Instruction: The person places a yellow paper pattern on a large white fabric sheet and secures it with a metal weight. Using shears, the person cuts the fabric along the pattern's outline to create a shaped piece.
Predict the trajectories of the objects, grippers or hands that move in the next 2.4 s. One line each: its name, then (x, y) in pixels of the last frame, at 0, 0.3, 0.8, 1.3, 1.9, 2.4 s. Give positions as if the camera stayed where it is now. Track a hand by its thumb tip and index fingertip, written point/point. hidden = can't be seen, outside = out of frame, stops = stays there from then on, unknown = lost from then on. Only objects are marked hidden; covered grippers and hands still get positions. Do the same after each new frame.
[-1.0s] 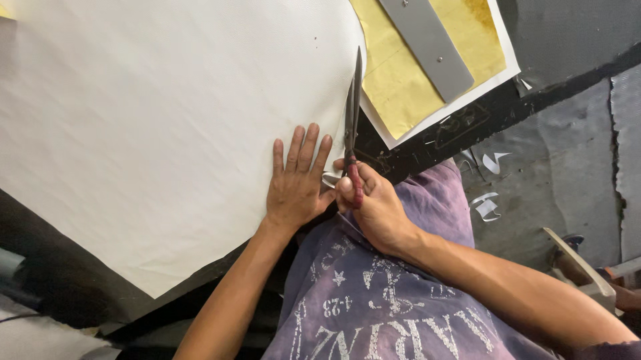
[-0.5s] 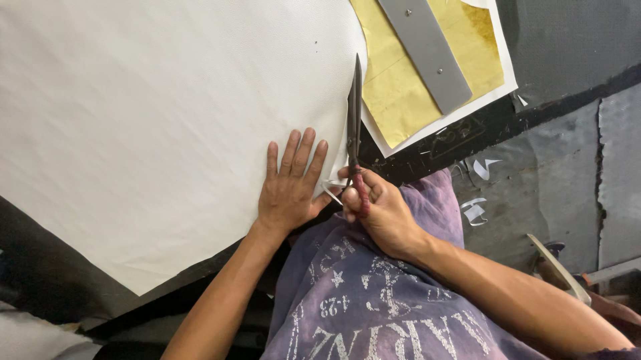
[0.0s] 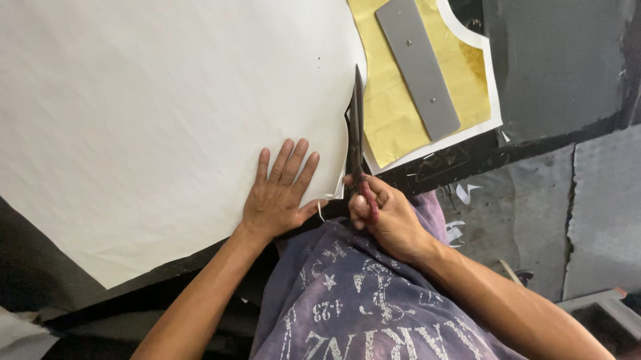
red-handled shears: (358, 153) (361, 145) (365, 138) (369, 126) (369, 104) (374, 84)
right hand: (353, 198)/(344, 183) (359, 191)/(348, 178) (368, 186)/(356, 172) (377, 172)/(364, 163) (380, 152)/(368, 143) (387, 134)/(375, 124)

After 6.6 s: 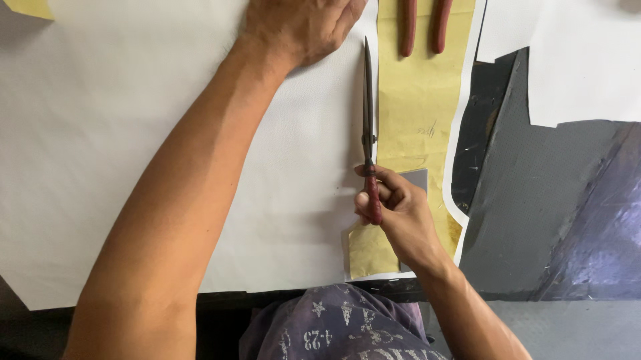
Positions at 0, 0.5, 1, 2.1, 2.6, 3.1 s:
red-handled shears: (369, 139) (369, 126) (366, 119) (359, 83) (356, 69) (357, 60)
right hand: (357, 196)/(358, 173) (357, 181)/(356, 160) (354, 177)/(354, 155) (345, 139)/(346, 125) (340, 123)/(342, 110) (341, 114)/(343, 103)

